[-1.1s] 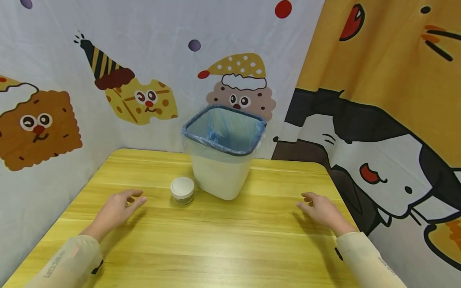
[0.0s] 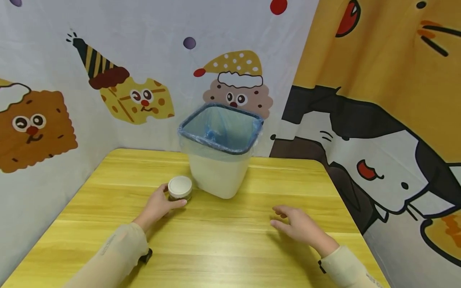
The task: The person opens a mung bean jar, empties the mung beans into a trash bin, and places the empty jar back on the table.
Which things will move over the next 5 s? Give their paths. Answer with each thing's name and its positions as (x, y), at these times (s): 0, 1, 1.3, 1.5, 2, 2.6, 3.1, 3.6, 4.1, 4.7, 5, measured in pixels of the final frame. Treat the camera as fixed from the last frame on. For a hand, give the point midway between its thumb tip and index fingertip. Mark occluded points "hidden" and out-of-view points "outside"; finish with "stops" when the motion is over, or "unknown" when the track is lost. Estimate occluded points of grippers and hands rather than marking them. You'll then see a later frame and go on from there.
small clear jar: (180, 194) (196, 208) (209, 214) (214, 218) (218, 218) (220, 222) (220, 223) (219, 224) (219, 226) (226, 223) (223, 222)
round white jar lid: (180, 186) (200, 197) (214, 205) (222, 209) (228, 211) (229, 212) (229, 213) (228, 215) (229, 216) (234, 213) (232, 213)
left hand: (178, 193) (204, 202) (217, 210) (223, 215) (228, 218) (229, 222) (231, 224) (231, 225) (233, 228) (237, 224) (236, 224)
right hand: (273, 216) (247, 219) (233, 207) (227, 209) (225, 207) (225, 209) (227, 210) (226, 213) (227, 216) (232, 212) (230, 211)

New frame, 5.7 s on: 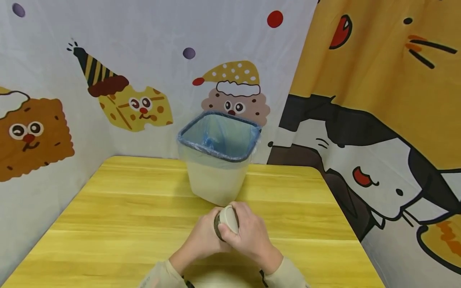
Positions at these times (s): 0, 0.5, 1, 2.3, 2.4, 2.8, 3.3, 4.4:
left hand: (232, 229) (232, 226) (228, 224) (225, 225) (225, 225) (225, 226) (225, 224) (223, 220)

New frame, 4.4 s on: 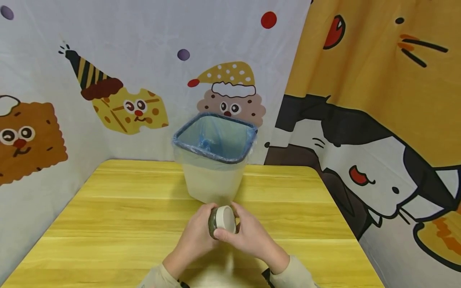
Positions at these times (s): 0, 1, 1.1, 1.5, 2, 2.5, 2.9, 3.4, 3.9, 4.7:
small clear jar: (213, 224) (214, 225) (214, 225) (214, 224) (212, 221) (209, 218) (208, 218) (207, 219) (205, 219) (183, 212)
round white jar lid: (225, 220) (228, 221) (228, 221) (229, 219) (239, 212) (270, 205) (273, 206) (272, 209) stops
left hand: (220, 223) (220, 225) (220, 226) (220, 225) (217, 224) (213, 221) (212, 220) (212, 219) (211, 219) (189, 211)
right hand: (223, 219) (223, 221) (223, 221) (225, 219) (236, 210) (270, 202) (273, 207) (272, 211) (273, 205) (239, 164)

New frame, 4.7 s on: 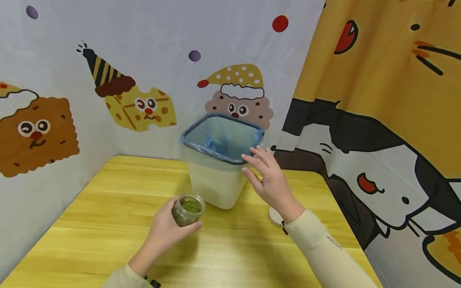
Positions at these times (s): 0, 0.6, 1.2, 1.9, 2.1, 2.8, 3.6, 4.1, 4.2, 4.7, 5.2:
small clear jar: (187, 210) (169, 160) (194, 125) (202, 116) (205, 115) (206, 111) (208, 102) (210, 105) stops
left hand: (194, 209) (175, 161) (196, 126) (203, 117) (205, 116) (207, 112) (208, 102) (210, 104) stops

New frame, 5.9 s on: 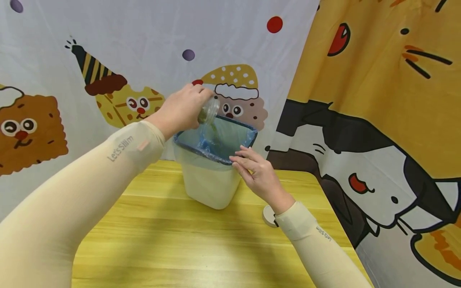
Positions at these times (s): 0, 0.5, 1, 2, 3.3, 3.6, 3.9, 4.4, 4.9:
small clear jar: (208, 110) (209, 110) (211, 111) (215, 112) (218, 122) (216, 114) (191, 105) (153, 136) (167, 177)
left hand: (207, 110) (207, 110) (209, 110) (215, 108) (221, 118) (212, 111) (193, 106) (164, 134) (176, 177)

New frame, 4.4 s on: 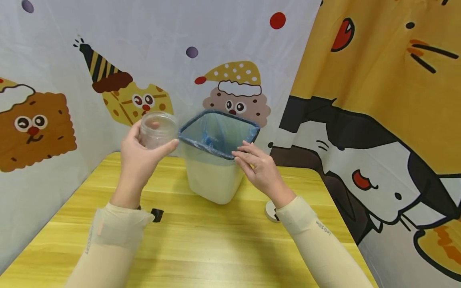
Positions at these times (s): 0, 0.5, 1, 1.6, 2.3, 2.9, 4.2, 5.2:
small clear jar: (158, 132) (171, 172) (191, 193) (196, 200) (194, 207) (197, 217) (202, 221) (204, 223)
left hand: (168, 130) (179, 172) (197, 192) (200, 200) (198, 209) (200, 222) (204, 223) (207, 225)
right hand: (236, 158) (236, 157) (236, 158) (237, 157) (262, 196) (276, 232) (257, 243) (258, 239)

